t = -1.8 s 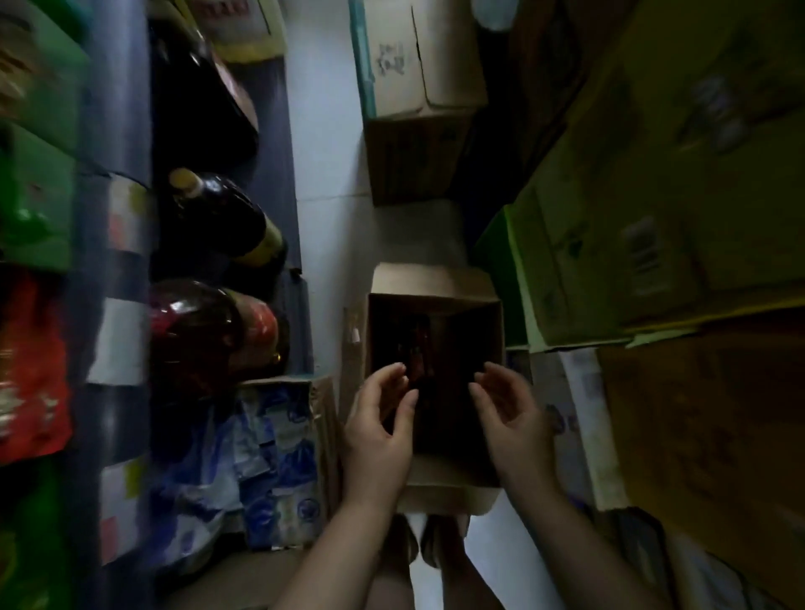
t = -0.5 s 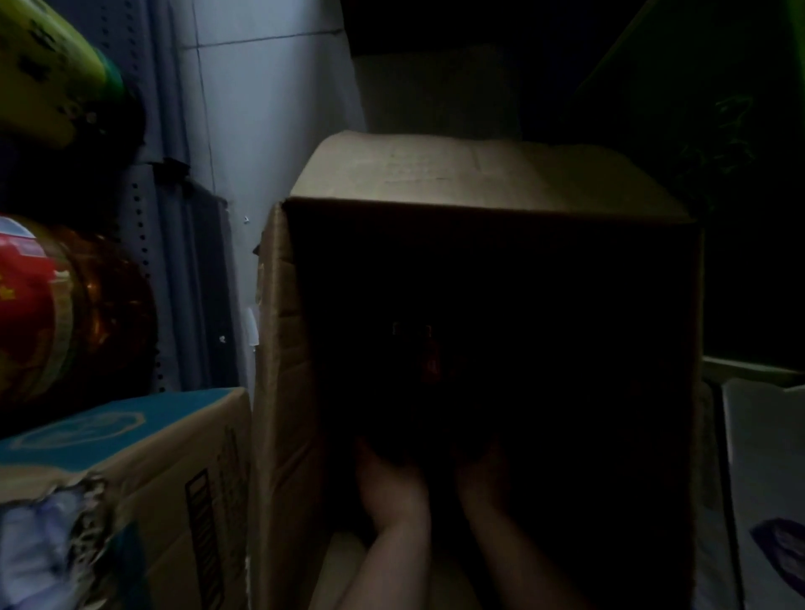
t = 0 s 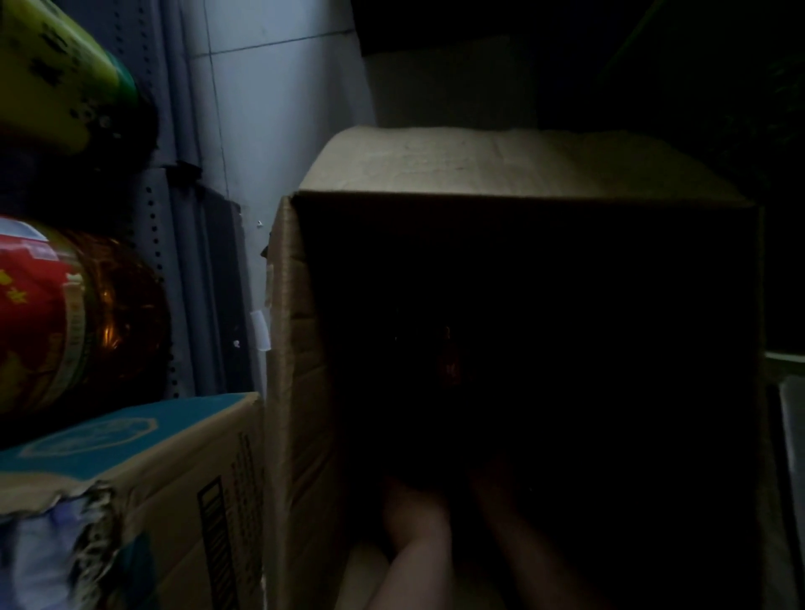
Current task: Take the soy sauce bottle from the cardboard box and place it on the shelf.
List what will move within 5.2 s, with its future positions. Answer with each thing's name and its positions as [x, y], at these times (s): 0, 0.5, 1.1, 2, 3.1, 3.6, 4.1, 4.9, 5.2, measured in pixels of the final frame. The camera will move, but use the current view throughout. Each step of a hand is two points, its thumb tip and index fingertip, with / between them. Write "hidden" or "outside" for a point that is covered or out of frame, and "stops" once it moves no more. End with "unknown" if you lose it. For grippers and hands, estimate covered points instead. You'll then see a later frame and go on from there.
dark soy sauce bottle with red label: hidden hidden [414, 464] [428, 487] hidden hidden hidden hidden hidden
dark soy sauce bottle with red label: hidden hidden [491, 456] [525, 472] hidden hidden hidden hidden hidden

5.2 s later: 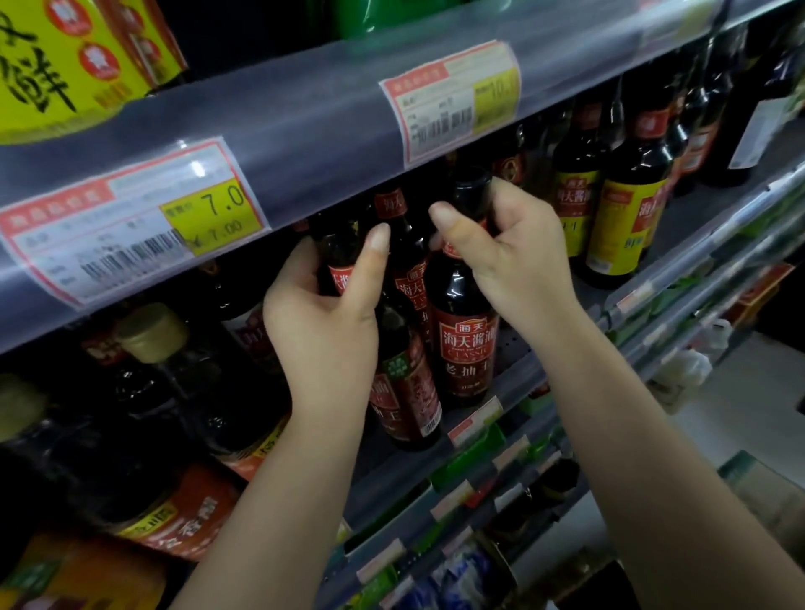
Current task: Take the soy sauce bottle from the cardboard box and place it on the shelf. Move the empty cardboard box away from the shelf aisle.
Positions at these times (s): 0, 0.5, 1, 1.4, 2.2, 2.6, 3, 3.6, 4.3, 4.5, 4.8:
dark soy sauce bottle with red label: [390, 348] [389, 340] [393, 339] [380, 334] [392, 319] [386, 318] [373, 323] hidden hidden hidden hidden
dark soy sauce bottle with red label: [463, 304] [455, 302] [462, 306] [458, 305] [449, 301] [439, 301] [433, 291] hidden hidden hidden hidden
left hand: [377, 221]/[369, 235] [379, 224]/[370, 233] [379, 233]/[366, 214] [373, 262]/[349, 231] [391, 257]/[337, 235] [404, 259]/[343, 232] [412, 345]/[354, 302] [682, 533]/[686, 515] outside/[604, 599] outside/[586, 593] outside/[575, 584]
right hand: [430, 202]/[438, 214] [410, 209]/[421, 205] [404, 207]/[397, 203] [405, 215]/[409, 220] [404, 208]/[408, 216] [409, 209]/[414, 202] [481, 240]/[487, 217] [784, 550]/[778, 531] outside outside outside

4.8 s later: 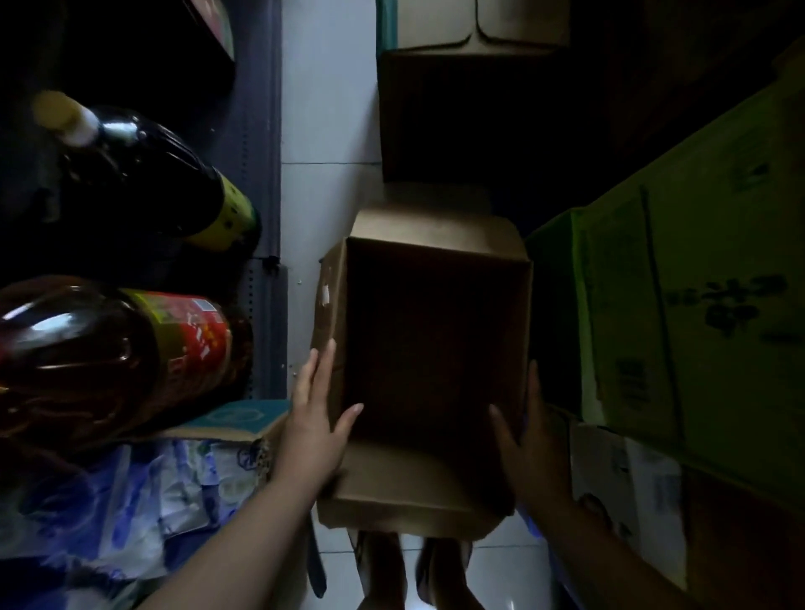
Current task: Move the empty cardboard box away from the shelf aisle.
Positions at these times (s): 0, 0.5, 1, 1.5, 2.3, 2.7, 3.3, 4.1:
left hand: [360, 402]/[327, 335] [343, 398]/[323, 341] [228, 431]/[126, 296] unknown
right hand: [489, 398]/[534, 355] [505, 398]/[538, 352] [640, 378]/[751, 251] unknown

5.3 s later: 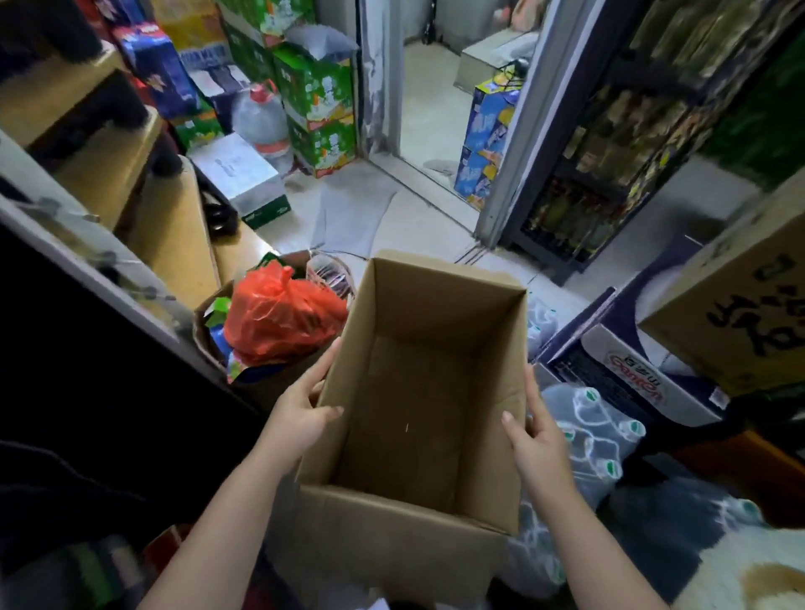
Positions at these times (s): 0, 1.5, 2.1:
open brown cardboard box: [421, 421] [415, 383] [418, 391]
left hand: [338, 412]/[343, 339] [381, 379]/[388, 349] [383, 392]/[389, 364]
right hand: [505, 410]/[526, 360] [451, 406]/[466, 379] [445, 421]/[460, 399]

